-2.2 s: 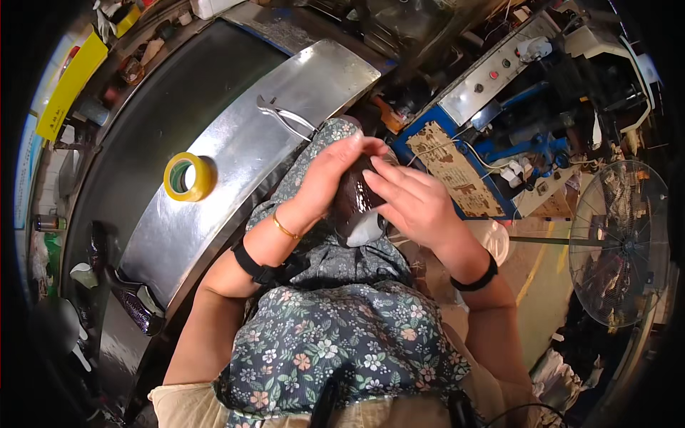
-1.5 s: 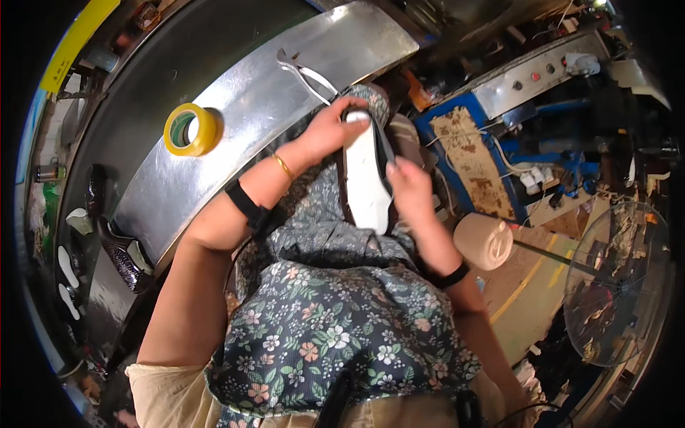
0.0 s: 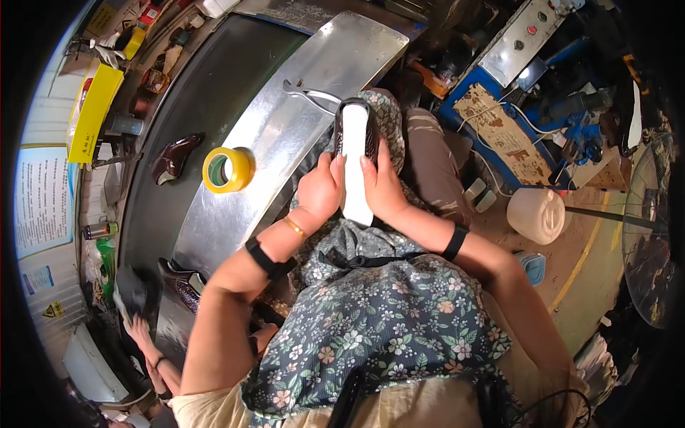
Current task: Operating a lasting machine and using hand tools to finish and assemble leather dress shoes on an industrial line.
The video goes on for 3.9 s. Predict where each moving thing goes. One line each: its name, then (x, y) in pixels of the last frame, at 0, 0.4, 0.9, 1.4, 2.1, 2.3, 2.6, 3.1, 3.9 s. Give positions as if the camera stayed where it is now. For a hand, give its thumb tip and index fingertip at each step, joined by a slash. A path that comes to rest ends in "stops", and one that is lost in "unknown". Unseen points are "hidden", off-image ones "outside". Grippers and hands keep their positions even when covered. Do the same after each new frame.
dark brown patent shoe on a last: (356, 160) (378, 162) (385, 152) (286, 133) (281, 140) (281, 140) (279, 115) (316, 123) (643, 118)
dark brown patent shoe on a last: (632, 118) (632, 118) (632, 118) (635, 115) (410, 164) (463, 196) (417, 103) outside hidden
left hand: (340, 158)/(331, 161) (352, 100)/(341, 128) (390, 189)/(366, 151) (304, 199)/(305, 171) (396, 123)/(394, 122) (437, 194)/(443, 157) (295, 138)/(259, 118) (296, 113)/(298, 112) (348, 176)/(348, 159)
right hand: (363, 158)/(379, 134) (381, 92)/(377, 106) (388, 85)/(373, 97) (615, 111)/(635, 110) (438, 183)/(430, 139) (468, 209)/(456, 189) (473, 125)/(452, 118) (339, 122)/(342, 95) (629, 118)/(636, 104)

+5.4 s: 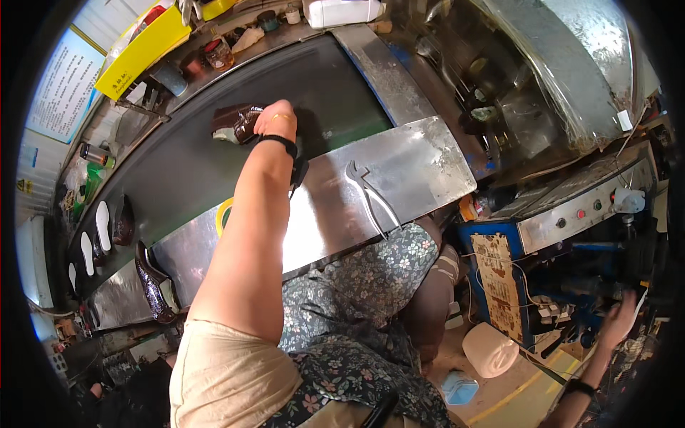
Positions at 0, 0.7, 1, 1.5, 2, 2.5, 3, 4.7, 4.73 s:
dark brown patent shoe on a last: (636, 308) (630, 346) (630, 346) (630, 346) (630, 346) (630, 346) (630, 346) (591, 325) (581, 323)
dark brown patent shoe on a last: (242, 123) (402, 377) (404, 379) (387, 336) (395, 323) (375, 308) (379, 311) (333, 237) (333, 237)
left hand: (275, 129)/(269, 138) (386, 280)/(402, 265) (432, 277)/(442, 282) (400, 274)/(405, 259) (415, 268)/(415, 253) (385, 254)/(373, 258) (367, 273)/(356, 281) (387, 296)/(393, 285) (399, 294)/(405, 284)
right hand: (622, 309)/(631, 296) (434, 286)/(449, 264) (425, 316)/(438, 296) (423, 289)/(400, 286) (404, 291)/(408, 293) (382, 290)/(407, 279) (395, 296)/(407, 280) (559, 332)/(590, 334) (540, 333)/(575, 332)

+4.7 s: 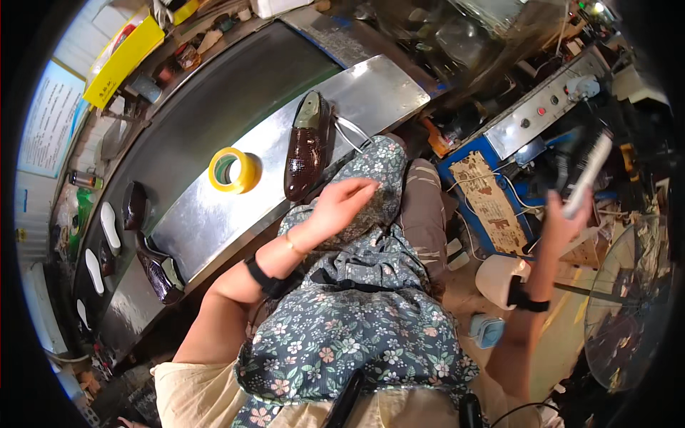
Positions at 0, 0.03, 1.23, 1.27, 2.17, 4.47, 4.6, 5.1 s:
dark brown patent shoe on a last: (582, 173) (569, 166) (415, 34) (415, 34) hidden hidden hidden hidden
dark brown patent shoe on a last: (306, 147) (306, 147) (313, 147) (311, 148) (620, 192) hidden (616, 179) (616, 179)
dark brown patent shoe on a last: (159, 271) (159, 271) (159, 271) (159, 271) hidden (298, 197) (353, 200) (411, 290)
left hand: (373, 191)/(375, 183) (383, 183)/(386, 178) (307, 133)/(303, 131) (300, 132)/(303, 135) (351, 205)/(354, 189) (298, 260)/(254, 207) (331, 229)/(317, 172) (425, 247)/(434, 256)
right hand: (555, 196)/(586, 189) (536, 197)/(571, 186) (385, 74)/(394, 68) (373, 82)/(380, 75) (611, 204)/(626, 190) (333, 175)/(336, 118) (351, 197)/(356, 140) (407, 311)/(429, 271)

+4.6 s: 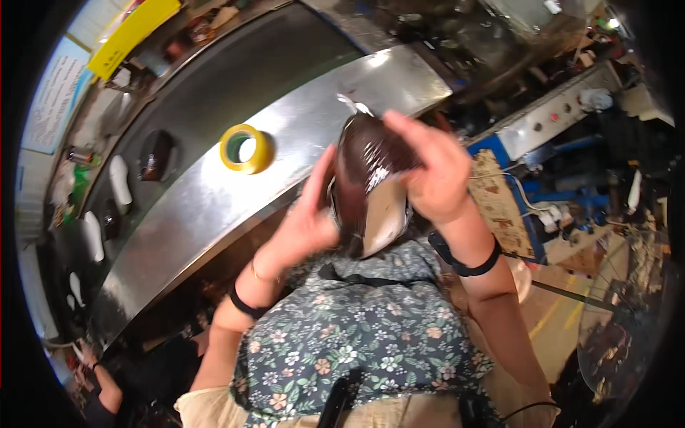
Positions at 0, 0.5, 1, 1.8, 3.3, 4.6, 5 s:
dark brown patent shoe on a last: (633, 190) (633, 190) (633, 190) (633, 190) (633, 190) (551, 151) (441, 206)
dark brown patent shoe on a last: (370, 187) (439, 274) (400, 201) (400, 204) (379, 191) (310, 129) (310, 129)
left hand: (350, 216)/(336, 156) (445, 238)/(451, 249) (399, 160)/(398, 142) (402, 168)/(406, 153) (383, 151)/(380, 140) (425, 131)/(433, 132) (410, 161)/(410, 168)
right hand: (376, 183)/(386, 123) (423, 304)/(448, 264) (415, 189)/(408, 184) (404, 199)/(411, 187) (395, 122)/(388, 126) (488, 193)/(532, 172) (455, 196)/(437, 172)

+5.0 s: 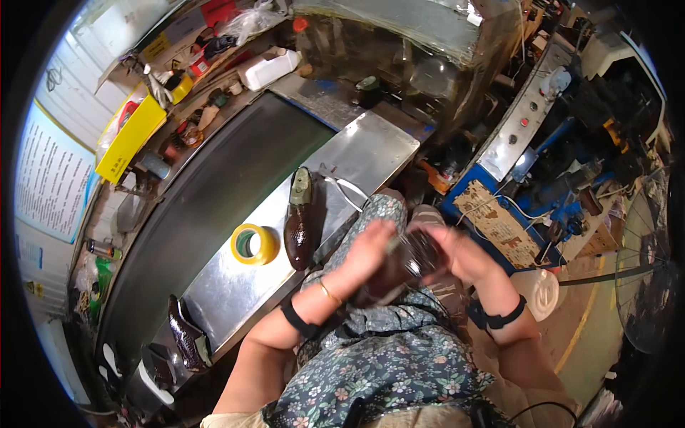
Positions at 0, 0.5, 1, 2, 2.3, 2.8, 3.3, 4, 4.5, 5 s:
dark brown patent shoe on a last: (405, 265) (412, 197) (394, 94) hidden hidden hidden hidden hidden hidden hidden
dark brown patent shoe on a last: (301, 218) (302, 193) (353, 213) (618, 174) (626, 175) hidden hidden (598, 177) stops
dark brown patent shoe on a last: (188, 334) (188, 334) (188, 334) (188, 334) (188, 334) (188, 334) (179, 315) (350, 253) (399, 274) (383, 274)
left hand: (391, 226)/(394, 232) (313, 214)/(286, 197) (338, 212)/(345, 203) (370, 256)/(374, 253) (379, 257)/(384, 254) (287, 273)/(285, 266) (186, 311)/(171, 309) (331, 248)/(342, 233) (401, 216)/(410, 215) (380, 243)/(377, 227)
right hand: (432, 247)/(415, 229) (461, 214)/(438, 204) (360, 242)/(363, 207) (594, 181)/(607, 166) (595, 179)/(609, 167) unknown

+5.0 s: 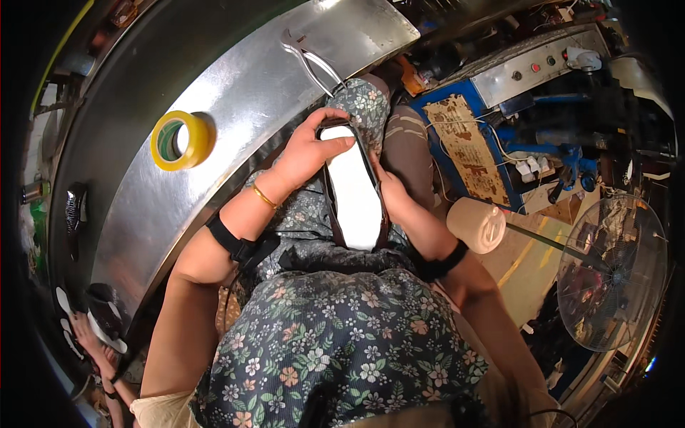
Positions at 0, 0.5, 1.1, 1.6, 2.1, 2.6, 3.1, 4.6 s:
dark brown patent shoe on a last: (625, 185) (625, 185) (625, 185) (625, 185) (625, 185) (625, 185) (625, 185) (380, 140)
dark brown patent shoe on a last: (352, 187) (364, 180) (342, 170) (345, 164) (351, 163) (346, 160) (282, 96) (248, 70)
left hand: (351, 144)/(348, 120) (356, 129)/(357, 109) (323, 159)/(307, 134) (342, 80)/(336, 93) (347, 189)/(329, 149) (354, 170)/(332, 146) (289, 126)/(252, 96) (278, 137)/(273, 117)
right hand: (382, 146)/(351, 166) (369, 164)/(365, 145) (348, 151)/(363, 125) (366, 82)/(366, 95) (383, 63)/(345, 79) (359, 127)/(346, 125) (488, 126)/(477, 110) (440, 153)/(410, 138)

